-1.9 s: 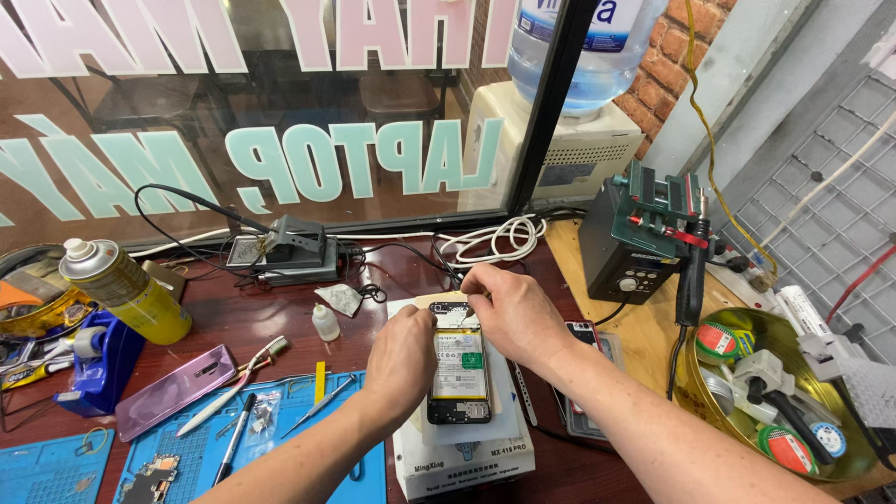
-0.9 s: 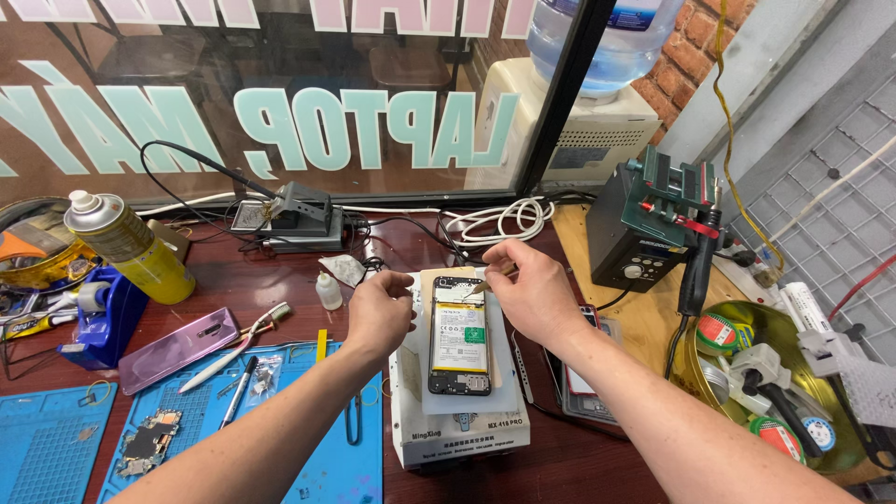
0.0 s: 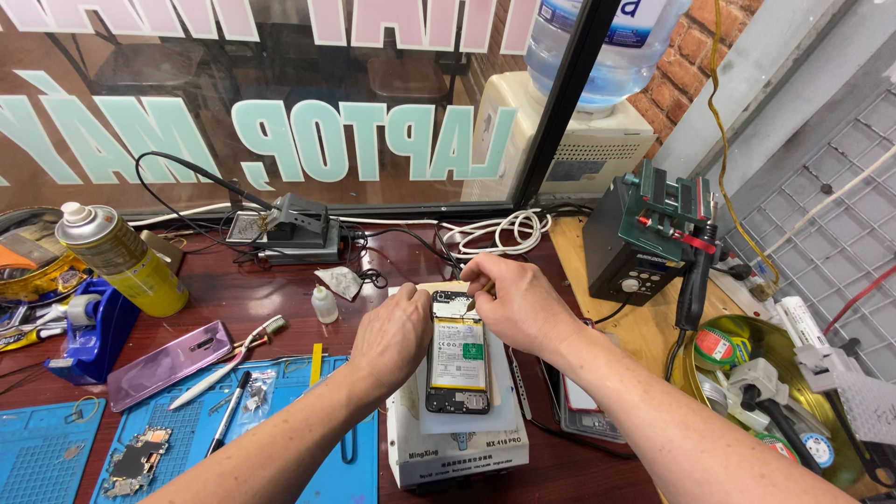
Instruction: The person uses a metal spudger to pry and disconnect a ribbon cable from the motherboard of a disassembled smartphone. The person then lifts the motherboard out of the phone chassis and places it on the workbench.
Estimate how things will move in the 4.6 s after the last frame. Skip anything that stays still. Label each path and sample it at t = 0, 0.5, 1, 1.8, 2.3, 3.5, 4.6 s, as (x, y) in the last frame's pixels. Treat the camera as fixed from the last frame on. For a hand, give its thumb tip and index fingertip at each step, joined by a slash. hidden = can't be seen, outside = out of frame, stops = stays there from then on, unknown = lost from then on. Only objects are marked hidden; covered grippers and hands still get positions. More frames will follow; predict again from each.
slim brass-colored metal spudger: (472, 284) (457, 272) (465, 278) (461, 282) hidden (482, 263) (453, 267)
left hand: (426, 315)/(419, 313) (391, 330)/(383, 329) (366, 321)/(367, 326) (413, 326)/(417, 326) (436, 304)/(440, 290) (388, 316)/(395, 306) (457, 305)/(452, 277)
right hand: (481, 291)/(469, 279) (461, 273)/(454, 262) (466, 278)/(448, 270) (464, 286)/(447, 279) (467, 280)/(447, 269) (481, 259)/(471, 244) (450, 249)/(442, 242)

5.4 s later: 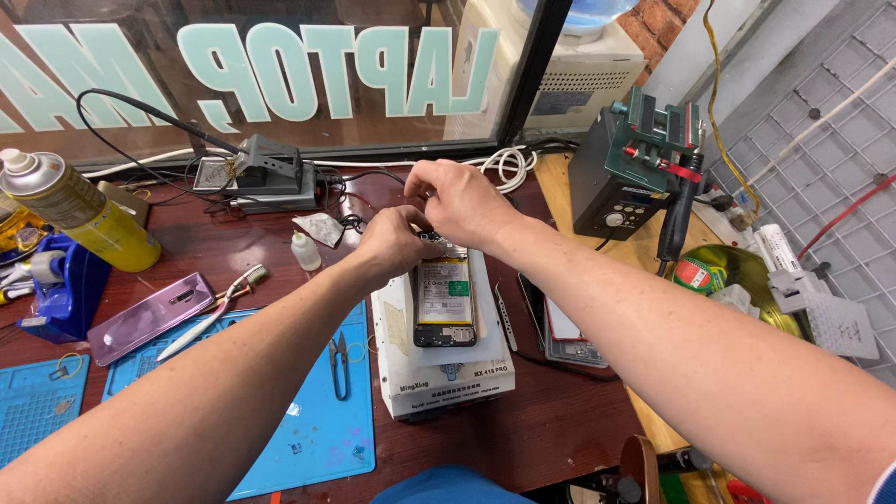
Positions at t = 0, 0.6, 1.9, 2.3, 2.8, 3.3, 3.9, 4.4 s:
left hand: (442, 255)/(431, 235) (444, 254)/(428, 232) (397, 271)/(392, 269) (396, 232)/(397, 226) (427, 242)/(428, 231) (431, 243)/(431, 234) (430, 242)/(426, 232) (423, 240)/(420, 232)
right hand: (431, 199)/(414, 194) (441, 196)/(421, 186) (444, 189)/(429, 178) (429, 199)/(417, 190) (420, 197)/(402, 185) (427, 186)/(411, 185) (425, 193)/(396, 183) (434, 193)/(420, 176)

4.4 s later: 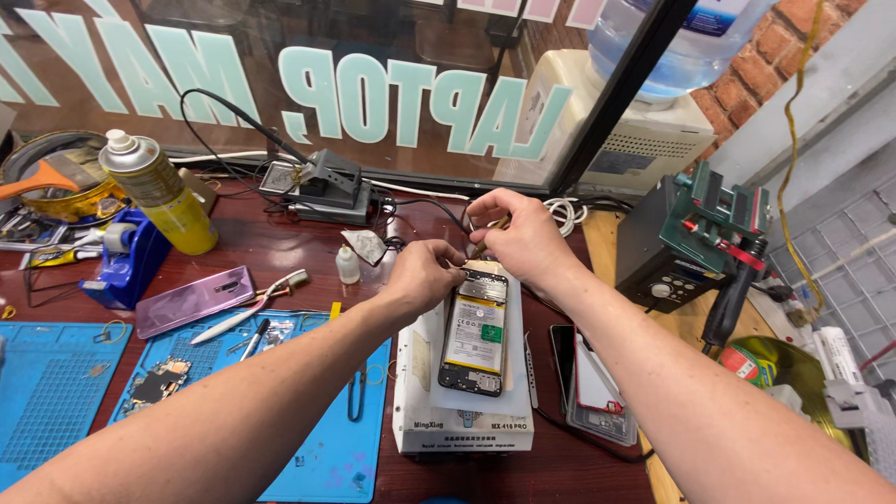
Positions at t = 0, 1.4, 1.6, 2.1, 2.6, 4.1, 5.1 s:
slim brass-colored metal spudger: (486, 241) (492, 249) (492, 249) (492, 250) (493, 251) (538, 267) (507, 251)
left hand: (461, 276)/(459, 267) (476, 266)/(476, 254) (492, 286)/(492, 265) (491, 286)/(487, 277) (492, 288)/(491, 276) (473, 268)/(469, 249) (497, 298)/(478, 273)
right hand: (480, 235)/(470, 217) (503, 250)/(480, 237) (504, 245)/(478, 237) (489, 241)/(480, 234) (505, 254)/(480, 237) (540, 254)/(526, 243) (513, 252)/(499, 242)

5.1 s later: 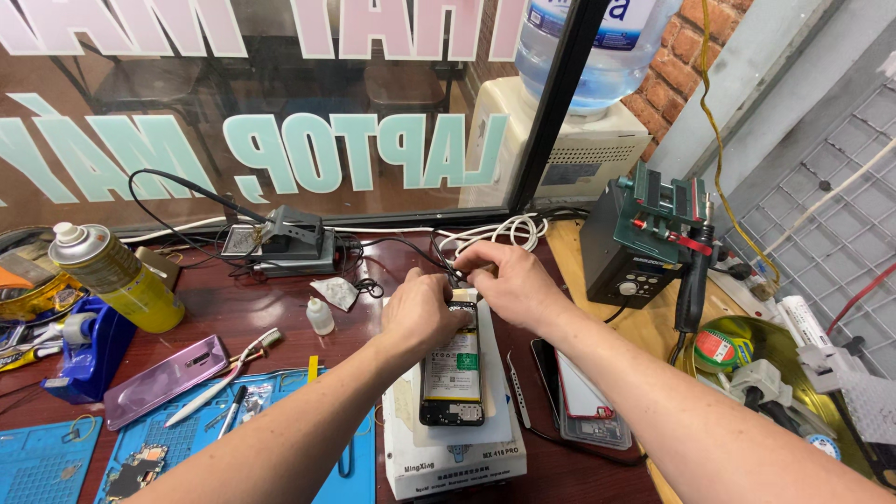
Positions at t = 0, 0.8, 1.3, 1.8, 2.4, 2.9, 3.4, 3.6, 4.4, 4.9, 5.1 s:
slim brass-colored metal spudger: (469, 276) (481, 286) (491, 279) (492, 285) (480, 290) (489, 283) (514, 282) (516, 281) stops
left hand: (468, 323)/(447, 301) (454, 314)/(448, 296) (458, 319)/(457, 306) (459, 320)/(457, 307) (460, 322)/(456, 309) (460, 320)/(457, 307) (467, 314)/(474, 310) stops
right hand: (475, 276)/(461, 269) (484, 283)/(467, 270) (494, 272)/(478, 259) (496, 278)/(478, 263) (480, 278)/(463, 264) (492, 274)/(475, 262) (515, 274)/(505, 264) stops

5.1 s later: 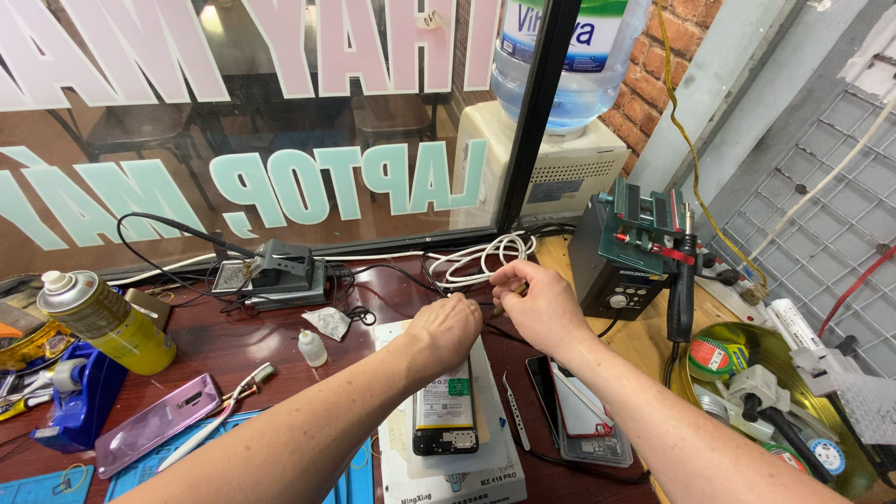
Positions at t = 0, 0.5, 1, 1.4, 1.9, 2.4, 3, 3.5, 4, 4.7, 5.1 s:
slim brass-colored metal spudger: (507, 300) (501, 297) (495, 299) (495, 299) (485, 304) (460, 303) (448, 300) (449, 299) (449, 297) (460, 303) (480, 301)
left hand: (454, 340)/(463, 330) (458, 333)/(450, 323) (436, 321)/(442, 315) (447, 334)/(453, 326) (454, 357)/(447, 356) (452, 353)/(452, 354) (377, 321)/(376, 323) (399, 349)/(401, 346) (424, 306)/(427, 300) (458, 334)/(463, 324) (457, 327)/(460, 324)
right hand: (502, 291)/(494, 283) (499, 293)/(490, 283) (491, 286)/(487, 279) (490, 288)/(484, 280) (478, 291)/(476, 286) (464, 295)/(458, 289) (458, 297)/(437, 290) (458, 286)/(437, 288) (459, 293)/(439, 284) (462, 302)/(445, 291) (478, 292)/(464, 278)

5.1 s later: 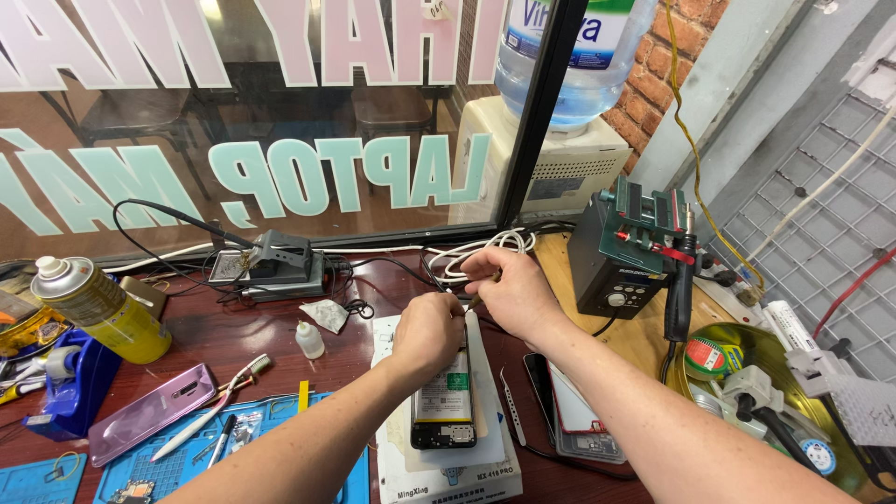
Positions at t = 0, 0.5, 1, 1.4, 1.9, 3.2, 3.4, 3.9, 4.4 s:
slim brass-colored metal spudger: (480, 294) (497, 295) (503, 295) (505, 293) (505, 296) (476, 325) (472, 329) (500, 345) (526, 360)
left hand: (456, 319)/(459, 317) (458, 326)/(468, 319) (460, 331)/(467, 330) (464, 324)/(478, 310) (461, 332)/(486, 297) (389, 332)/(396, 318) (388, 331)/(395, 317) (416, 332)/(412, 314) (437, 347)/(423, 312)
right hand: (478, 286)/(464, 271) (501, 286)/(485, 271) (508, 289)/(490, 275) (508, 292)/(492, 278) (511, 295)/(494, 280) (469, 339)/(470, 326) (466, 339)/(463, 326) (463, 342)/(467, 326) (487, 316)/(479, 303)

